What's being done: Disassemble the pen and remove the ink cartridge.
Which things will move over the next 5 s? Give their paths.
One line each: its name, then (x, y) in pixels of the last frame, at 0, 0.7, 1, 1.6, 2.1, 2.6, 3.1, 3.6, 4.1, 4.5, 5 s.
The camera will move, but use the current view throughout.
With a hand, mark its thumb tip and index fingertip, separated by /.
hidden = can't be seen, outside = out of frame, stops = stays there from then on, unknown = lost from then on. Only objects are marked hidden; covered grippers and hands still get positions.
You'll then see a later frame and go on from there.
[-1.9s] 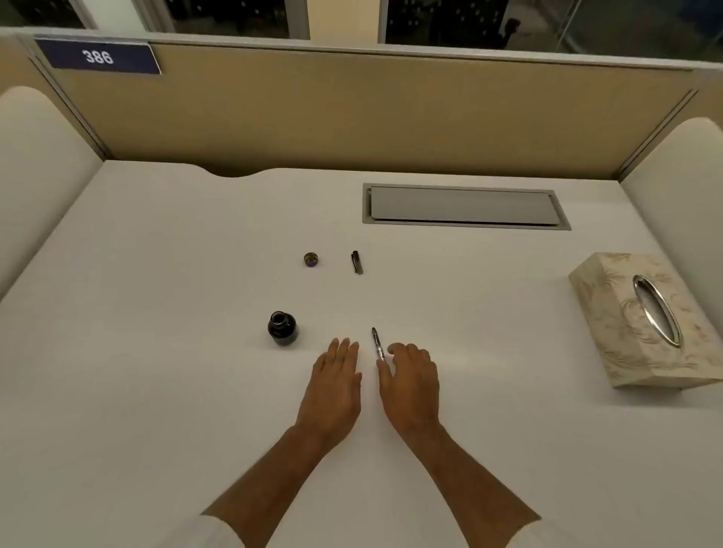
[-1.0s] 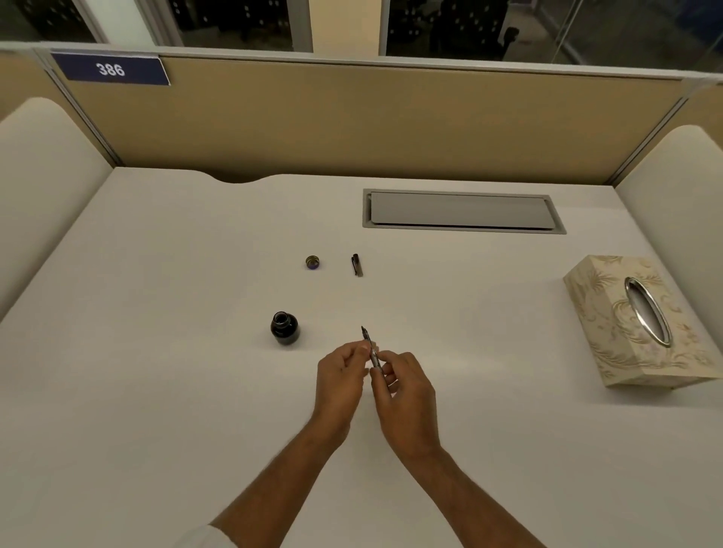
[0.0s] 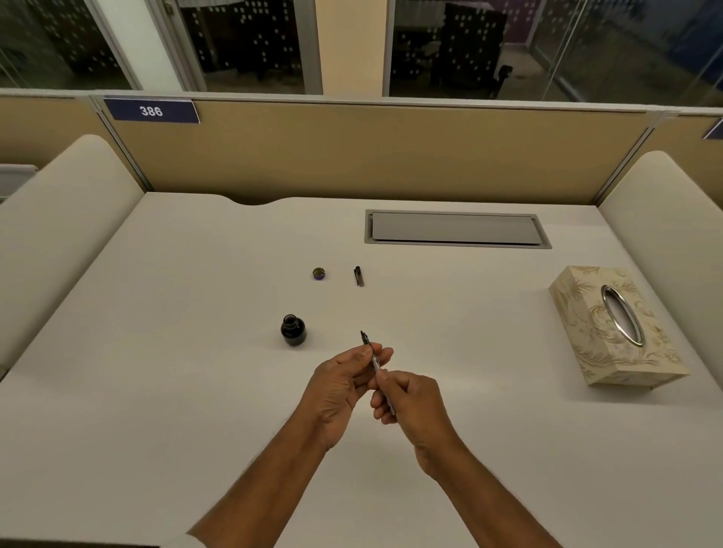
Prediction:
fountain pen nib section with red-tipped ink cartridge: (372, 355) (372, 345) (373, 343) (376, 343) stops
silver patterned pen barrel: (387, 399) (391, 385) (393, 384) (399, 385) (400, 383) (398, 390) (394, 389) (390, 393) (392, 395) (393, 393) (392, 388)
left hand: (369, 353)/(382, 351) (366, 341)/(380, 335) (367, 338)/(382, 333) (370, 339)/(383, 333) (373, 337)/(386, 331) (373, 338)/(386, 332) (375, 339)/(389, 337) (378, 339)/(390, 338) (379, 340)/(392, 340) (381, 339)/(393, 339) (379, 335)/(391, 334)
right hand: (380, 372)/(367, 388) (387, 368)/(383, 364) (388, 366)/(383, 362) (390, 368)/(388, 362) (392, 366)/(392, 358) (387, 366)/(381, 364) (391, 361)/(375, 371) (385, 370)/(374, 372) (385, 368)/(376, 368) stops

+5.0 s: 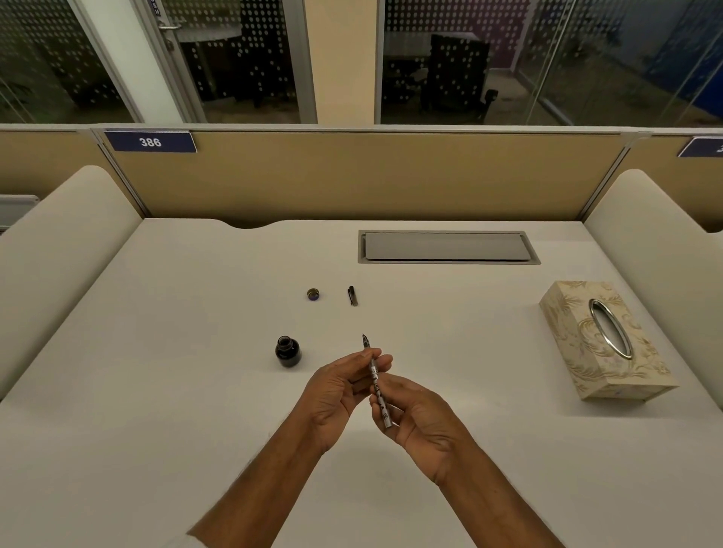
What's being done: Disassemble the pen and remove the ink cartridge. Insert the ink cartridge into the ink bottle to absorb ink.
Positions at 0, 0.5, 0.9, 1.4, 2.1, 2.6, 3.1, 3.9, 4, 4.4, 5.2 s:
fountain pen nib section with red-tipped ink cartridge: (372, 362) (367, 357) (348, 346) (347, 358) (329, 373) (316, 377) (297, 370) (298, 351) (298, 350) (292, 345) (283, 339)
silver patterned pen barrel: (383, 408) (389, 409) (394, 417) (386, 375) (370, 372) (358, 365) (332, 361) (332, 361) hidden hidden hidden
left hand: (370, 355)/(382, 353) (364, 348)/(374, 346) (339, 335)/(350, 332) (339, 345)/(350, 342) (322, 359)/(332, 357) (309, 362)/(319, 360) (292, 359)/(304, 358) (295, 342)/(306, 342) (294, 341)/(306, 342) (292, 342)/(304, 341) (287, 338)/(298, 337)
right hand: (374, 384)/(367, 384) (374, 393)/(373, 384) (382, 411)/(384, 403) (386, 384)/(388, 382) (370, 377)/(375, 382) (367, 370)/(368, 377) (306, 391)/(305, 391) (307, 366)/(302, 362) (308, 363)/(303, 358) (302, 355)/(297, 348) (291, 342)/(285, 333)

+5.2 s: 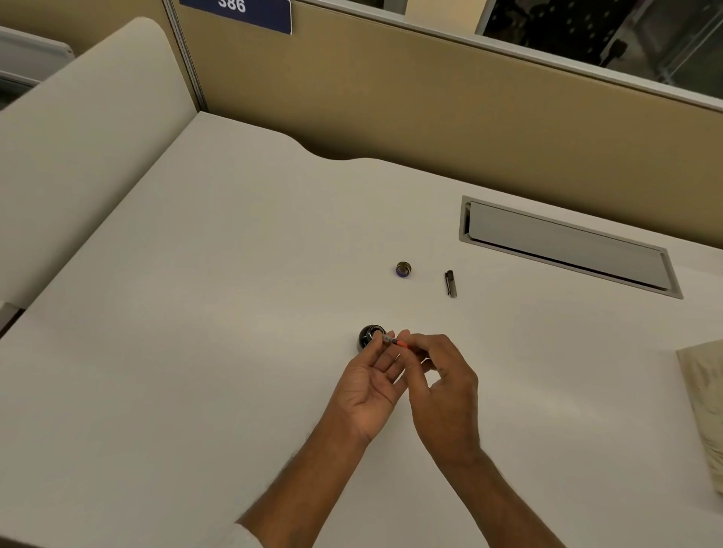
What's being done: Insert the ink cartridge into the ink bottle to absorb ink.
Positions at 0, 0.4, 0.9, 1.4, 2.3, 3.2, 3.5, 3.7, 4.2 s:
right hand: (405, 352)/(402, 339) (405, 344)/(400, 336) (402, 339)/(398, 332) stops

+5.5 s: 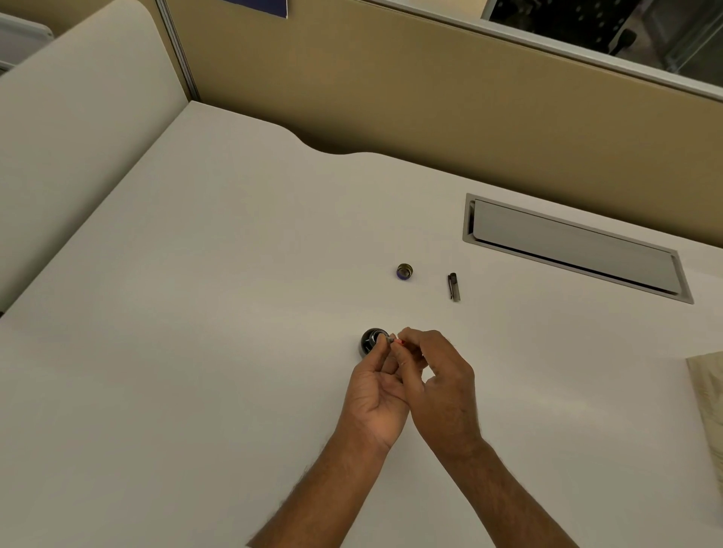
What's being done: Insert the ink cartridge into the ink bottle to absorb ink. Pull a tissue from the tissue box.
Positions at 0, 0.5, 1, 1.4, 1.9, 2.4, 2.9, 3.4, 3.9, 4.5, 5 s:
fountain pen nib section with red-tipped ink cartridge: (391, 339) (393, 339) (396, 341) (399, 347) (405, 356) (408, 366) (413, 374) (449, 383) (585, 461) (677, 527) outside
left hand: (394, 339)/(414, 339) (397, 338)/(415, 337) (400, 340)/(417, 340) (401, 343)/(419, 343) (409, 351)/(422, 356) (408, 358)/(420, 364) (415, 377)/(428, 385) (454, 396)/(468, 391) (598, 473)/(605, 466) (709, 531)/(673, 491) outside
right hand: (402, 348)/(400, 340) (405, 347)/(402, 340) (404, 351)/(404, 344) (409, 355)/(407, 347) (415, 368)/(413, 357) (418, 388)/(419, 374) (426, 401)/(429, 392) (460, 432)/(457, 421) (595, 521)/(600, 516) (702, 538)/(703, 535) outside

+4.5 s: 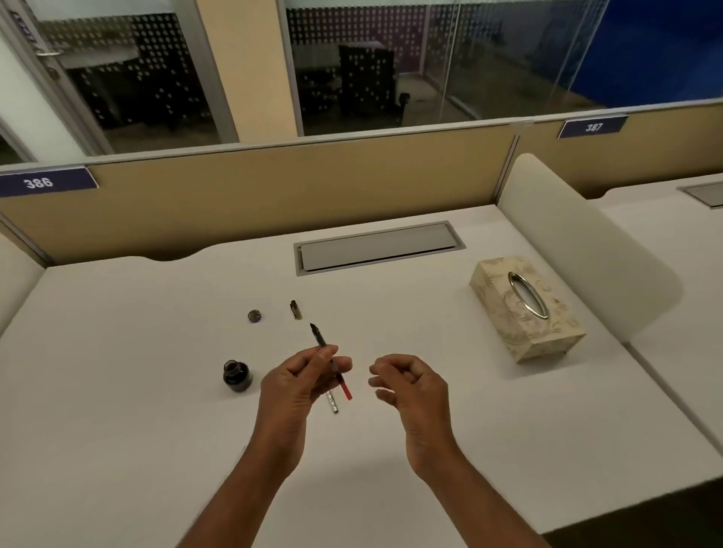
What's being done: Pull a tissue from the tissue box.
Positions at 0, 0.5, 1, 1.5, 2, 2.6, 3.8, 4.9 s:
fountain pen nib section with red-tipped ink cartridge: (331, 360) (440, 336) (476, 320) (498, 313) (504, 316) (523, 314) stops
left hand: (327, 351)/(339, 347) (440, 328)/(438, 328) (470, 313)/(480, 313) (493, 306)/(502, 306) (499, 309)/(507, 310) (526, 303)/(530, 307) (528, 302)/(534, 308) (526, 305)/(531, 312)
right hand: (378, 366)/(379, 364) (546, 304)/(543, 301) (535, 293)/(526, 292) (527, 296)/(519, 291) (523, 294)/(519, 289) (534, 292)/(526, 281) (539, 292)/(533, 291) (539, 290)/(531, 285)

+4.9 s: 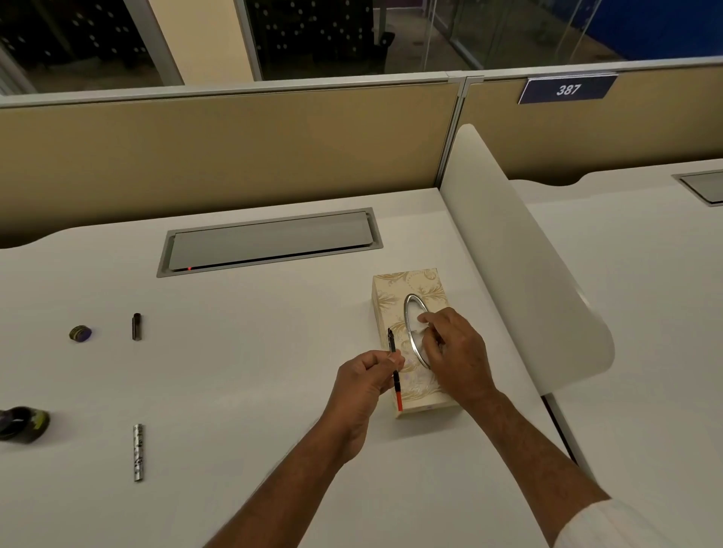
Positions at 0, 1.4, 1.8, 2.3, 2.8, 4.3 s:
fountain pen nib section with red-tipped ink cartridge: (395, 368) (397, 366) (396, 366) (407, 357) (418, 372) (411, 366)
white tissue: (419, 327) (420, 327) (421, 323) (420, 331) (430, 312) (430, 310)
left hand: (399, 356)/(408, 365) (397, 352)/(406, 365) (393, 351)/(405, 365) (409, 364)/(413, 372) (416, 383)/(425, 362) (411, 378)/(421, 368)
right hand: (432, 329)/(424, 319) (431, 326)/(430, 325) (441, 319)/(440, 315) (450, 310)/(448, 304) (461, 293)/(458, 290) (460, 290)/(455, 286)

